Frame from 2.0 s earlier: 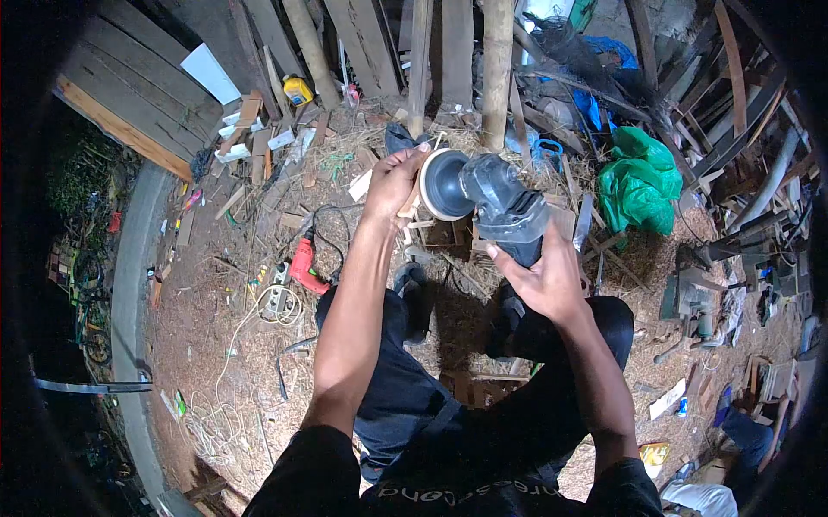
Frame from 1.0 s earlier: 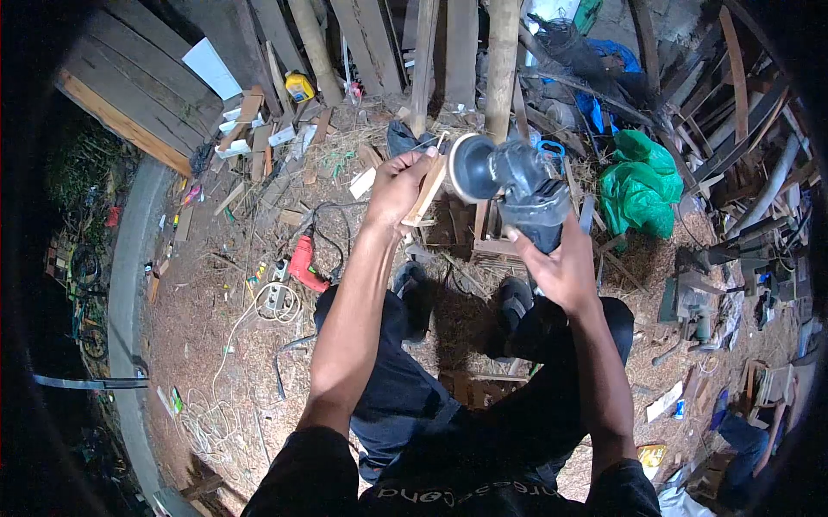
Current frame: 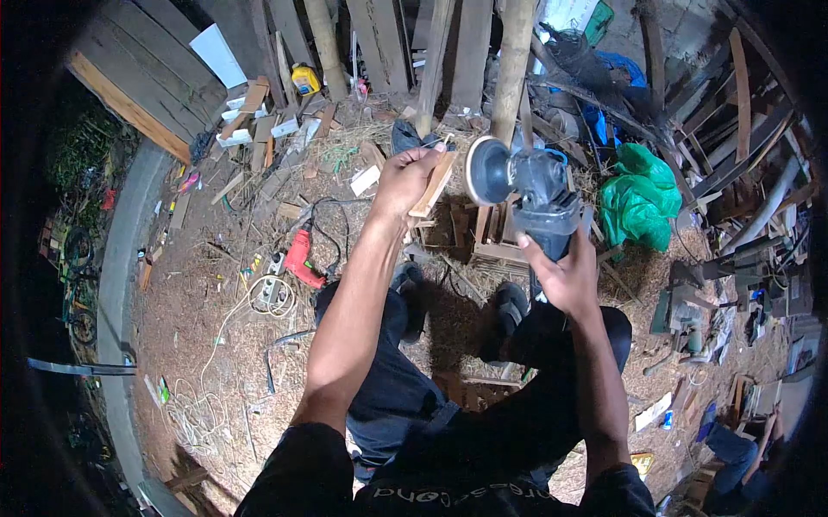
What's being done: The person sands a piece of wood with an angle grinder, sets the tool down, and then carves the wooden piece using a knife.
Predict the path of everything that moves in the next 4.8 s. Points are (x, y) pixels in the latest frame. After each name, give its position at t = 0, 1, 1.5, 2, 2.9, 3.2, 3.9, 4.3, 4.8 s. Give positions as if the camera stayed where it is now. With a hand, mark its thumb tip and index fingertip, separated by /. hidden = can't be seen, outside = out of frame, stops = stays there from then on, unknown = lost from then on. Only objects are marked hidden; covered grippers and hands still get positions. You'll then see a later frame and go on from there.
black angle grinder: (543, 209) (518, 223) (529, 215) (551, 212) (563, 207) (572, 208) (592, 239) (587, 238) (573, 237)
small flat piece of light wood: (433, 185) (429, 182) (429, 180) (429, 188) (415, 156) (427, 156) (523, 216) (530, 227) (526, 227)
left hand: (437, 147)/(443, 161) (435, 143)/(443, 158) (434, 146)/(441, 158) (435, 151)/(442, 165) (407, 133)/(416, 139) (414, 140)/(413, 135) (511, 226)/(506, 225) (514, 237)/(511, 226) (516, 236)/(514, 228)
right hand: (526, 237)/(543, 208) (506, 254)/(522, 222) (516, 245)/(535, 215) (531, 233)/(548, 204) (546, 224)/(559, 202) (556, 221)/(569, 203) (577, 252)/(598, 247) (573, 250)/(595, 248) (563, 250)/(586, 246)

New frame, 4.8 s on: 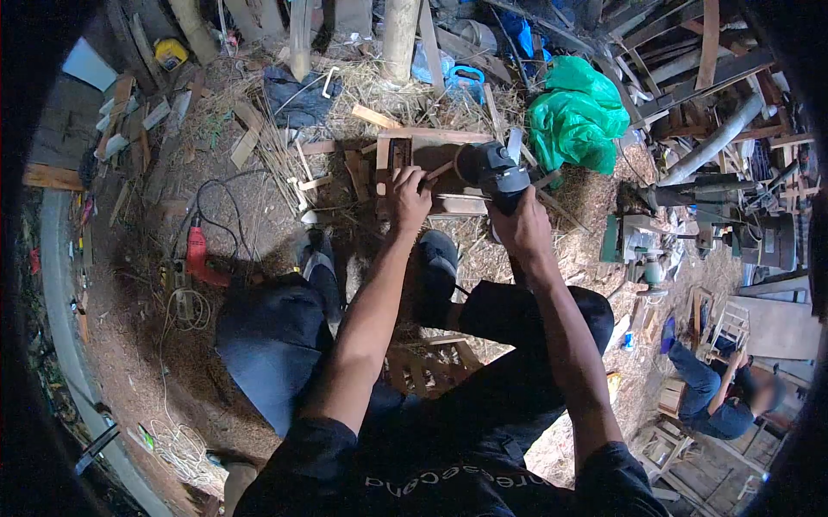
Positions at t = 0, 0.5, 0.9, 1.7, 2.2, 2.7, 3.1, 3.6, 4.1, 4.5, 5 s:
black angle grinder: (505, 184) (496, 183) (511, 180) (488, 186) (507, 179) (484, 187) (504, 177) (491, 183) (512, 171) (486, 185) (529, 158)
small flat piece of light wood: (439, 172) (434, 173) (442, 169) (431, 176) (440, 170) (429, 177) (440, 170) (434, 175) (441, 167) (428, 176) (416, 163)
left hand: (428, 184)/(424, 175) (425, 187)/(421, 173) (428, 184)/(424, 174) (424, 182)/(419, 176) (427, 184)/(423, 175) (422, 180)/(418, 178) (427, 185)/(421, 177) (424, 184)/(419, 174) (430, 183)/(424, 178) (422, 183)/(417, 173) (402, 181)/(394, 178)
right hand: (493, 204)/(523, 193) (485, 207)/(515, 194) (498, 202)/(527, 192) (479, 213)/(509, 194) (496, 203)/(525, 190) (477, 215)/(506, 196) (495, 201)/(524, 190) (484, 210)/(513, 193) (500, 193)/(528, 183) (482, 213)/(511, 193) (514, 180)/(544, 174)

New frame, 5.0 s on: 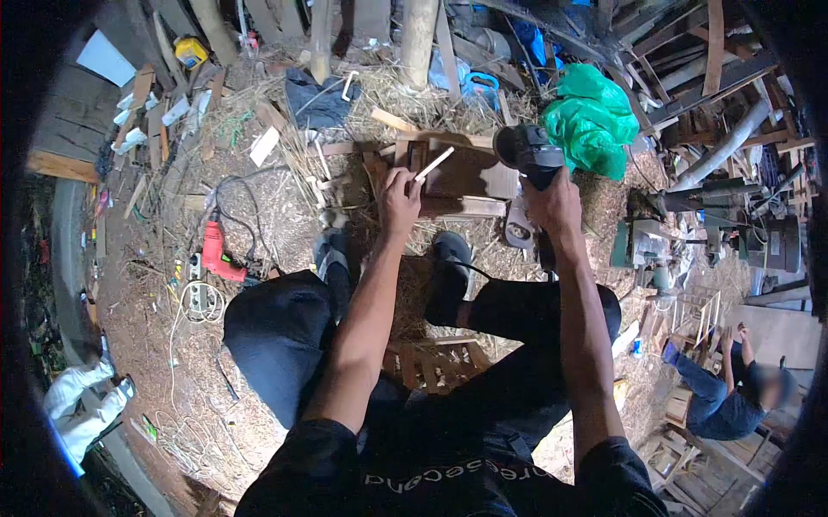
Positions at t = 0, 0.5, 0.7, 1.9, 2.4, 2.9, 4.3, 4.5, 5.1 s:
black angle grinder: (541, 160) (517, 107) (486, 85) (515, 140) (525, 141) (446, 109) (235, 159) (250, 181) (249, 179)
small flat piece of light wood: (433, 164) (312, 93) (265, 111) (462, 219) (461, 205) (388, 174) (245, 137) (255, 142) (258, 145)
left hand: (420, 181)/(413, 177) (304, 110)/(295, 106) (231, 112)/(228, 111) (484, 249)/(489, 188) (512, 232)/(494, 174) (433, 183)/(418, 177) (251, 188)/(245, 187) (262, 200)/(255, 201) (260, 189)/(254, 193)
right hand: (527, 180)/(556, 175) (511, 77)/(517, 84) (481, 53)/(489, 62) (522, 80)/(513, 100) (526, 85)/(519, 106) (443, 57)/(437, 73) (232, 175)/(241, 165) (241, 191)/(252, 181) (236, 185)/(252, 175)

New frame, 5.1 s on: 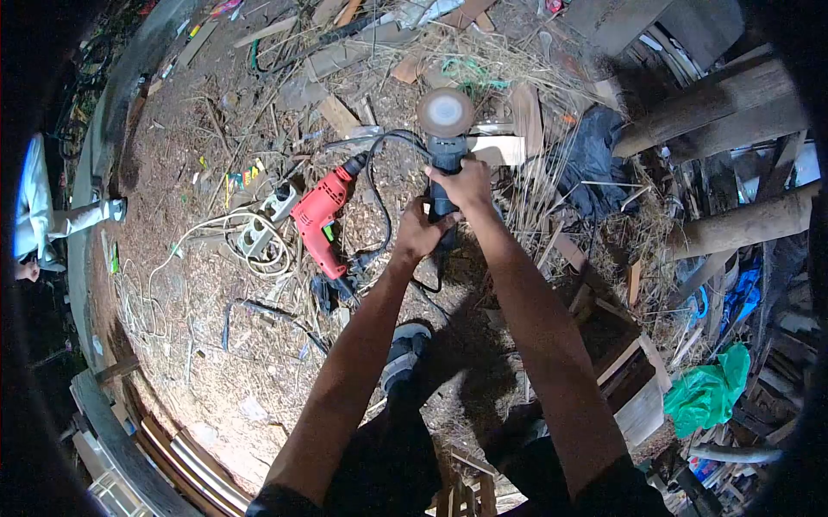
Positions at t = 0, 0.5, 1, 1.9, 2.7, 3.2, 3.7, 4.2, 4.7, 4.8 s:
small flat piece of light wood: (497, 150) (529, 164) hidden hidden hidden hidden hidden hidden (681, 462) (668, 449)
left hand: (456, 214)/(436, 199) (409, 183)/(429, 186) unknown
right hand: (425, 170)/(451, 172) (528, 219)/(544, 208) unknown

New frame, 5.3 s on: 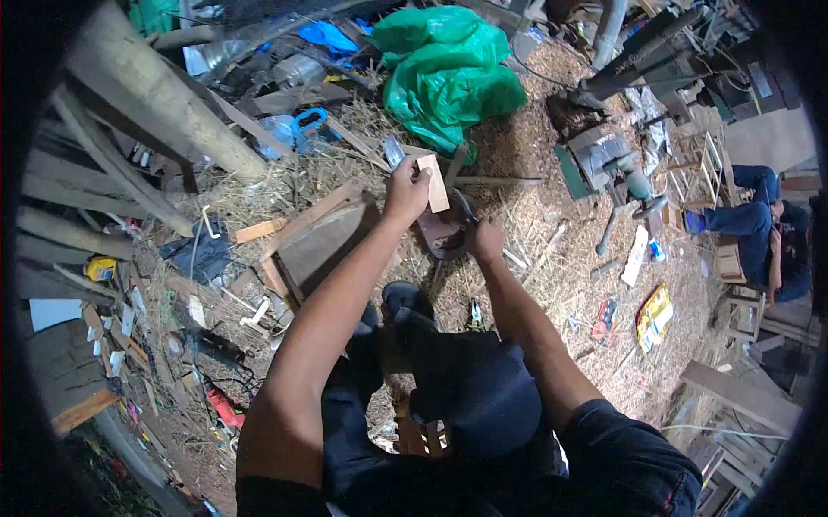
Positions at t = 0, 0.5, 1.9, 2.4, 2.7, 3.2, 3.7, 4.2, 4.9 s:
small flat piece of light wood: (433, 184) (222, 291) (152, 450) (159, 447) (174, 432) (211, 411) (182, 439) (185, 437) (154, 383)
knife: (470, 217) hidden outside outside outside (210, 508) outside outside (185, 515)
left hand: (429, 170)/(423, 155) (154, 274)/(158, 192) (180, 480)/(118, 406) (191, 471)/(117, 401) (204, 455)/(131, 380) (208, 417)/(176, 348) (200, 453)/(143, 398) (201, 443)/(149, 402) (159, 405)/(137, 330)
right hand: (478, 227)/(482, 223) (403, 144)/(391, 121) (240, 445)/(202, 431) (246, 433)/(208, 415) (255, 430)/(220, 413) (272, 406)/(249, 384) (269, 423)/(229, 401) (267, 444)/(233, 422) (249, 410)/(239, 366)

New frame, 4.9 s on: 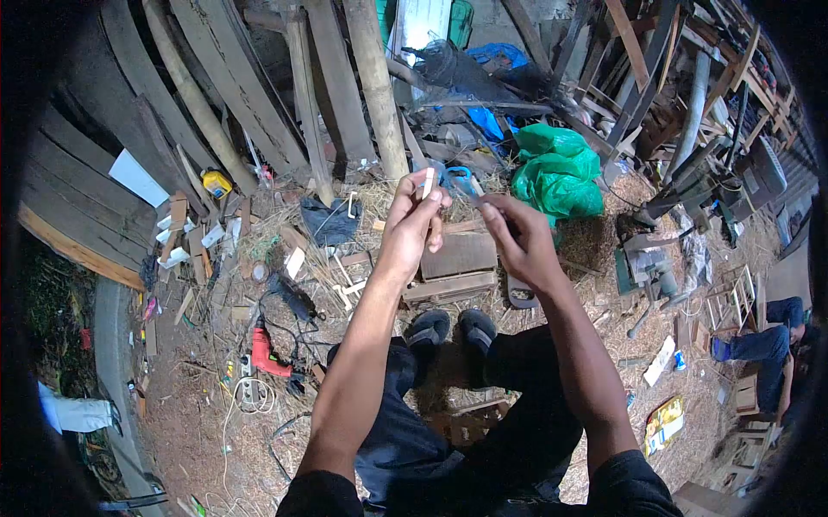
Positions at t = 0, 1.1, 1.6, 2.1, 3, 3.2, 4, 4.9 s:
small flat piece of light wood: (426, 191) (453, 204) (457, 218) (432, 220) (428, 217) (433, 218) (449, 218) (459, 218)
knife: (474, 196) (468, 204) (491, 183) (512, 163) (436, 220) (442, 219) (464, 221) (468, 215)
left hand: (436, 193)/(435, 170) (468, 203)/(473, 185) (456, 198)/(480, 177) (429, 198)/(445, 173) (418, 199)/(438, 185) (421, 198)/(444, 186) (447, 208)/(455, 179) (465, 238)/(465, 204)
right hand: (488, 211)/(483, 204) (487, 218)/(485, 200) (554, 186)/(551, 180) (516, 183)/(511, 180) (453, 232)/(446, 211) (461, 229)/(454, 208) (465, 232)/(483, 234) (472, 219)/(481, 217)

